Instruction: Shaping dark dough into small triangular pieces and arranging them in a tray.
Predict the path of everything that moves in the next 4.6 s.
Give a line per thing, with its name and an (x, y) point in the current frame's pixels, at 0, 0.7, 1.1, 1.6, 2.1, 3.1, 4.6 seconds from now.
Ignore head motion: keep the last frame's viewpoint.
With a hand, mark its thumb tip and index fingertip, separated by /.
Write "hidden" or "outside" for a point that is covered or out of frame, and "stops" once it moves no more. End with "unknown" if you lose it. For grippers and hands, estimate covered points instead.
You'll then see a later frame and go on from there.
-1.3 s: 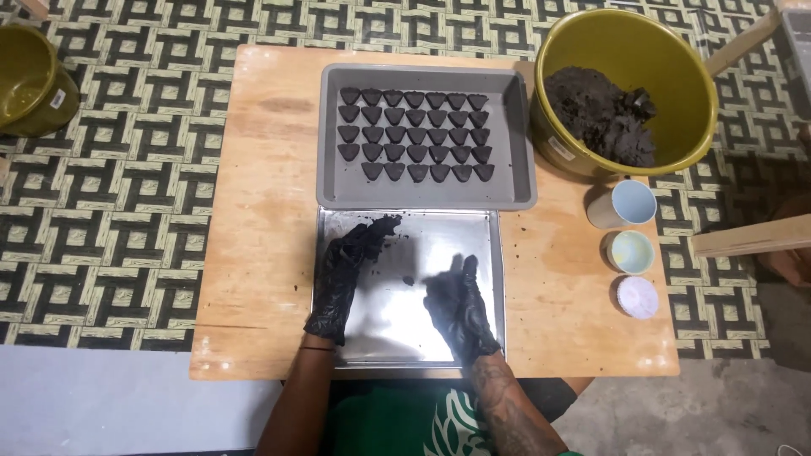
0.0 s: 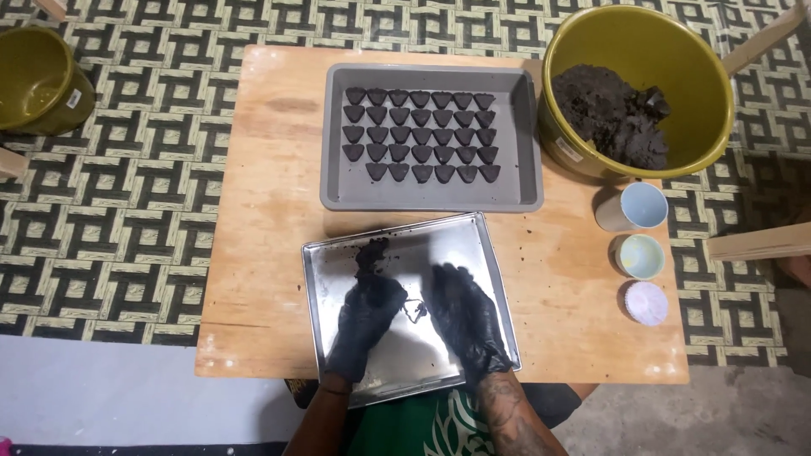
shiny metal tray: (412, 308) (405, 290) stops
triangular metal cutter: (413, 309) (412, 291) hidden hidden hidden hidden hidden
left hand: (409, 295)/(401, 288) (426, 302)/(411, 278) (397, 279)/(382, 266) (360, 275)/(363, 276) (361, 279)/(367, 274) (361, 272)/(368, 274) (372, 279)/(377, 281)
right hand: (464, 266)/(451, 258) (467, 260)/(455, 258) (417, 301)/(422, 267) (454, 297)/(446, 288) (482, 248)/(478, 269) (404, 253)/(404, 262) (439, 356)/(434, 360)

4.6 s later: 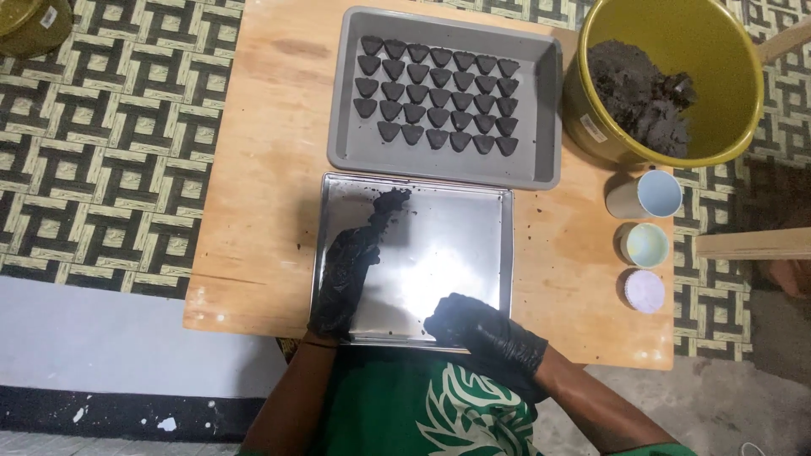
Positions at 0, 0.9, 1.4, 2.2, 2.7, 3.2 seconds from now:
left hand: (375, 248)/(378, 251) (306, 249)/(313, 230) (325, 261)/(320, 241) (379, 273)/(369, 257) (421, 293)/(403, 253) (415, 265)/(435, 242)
right hand: (441, 331)/(435, 335) (375, 239)/(373, 247) (346, 312)/(350, 303) (455, 263)/(436, 258) (462, 270)/(456, 259) (465, 284)/(457, 265)

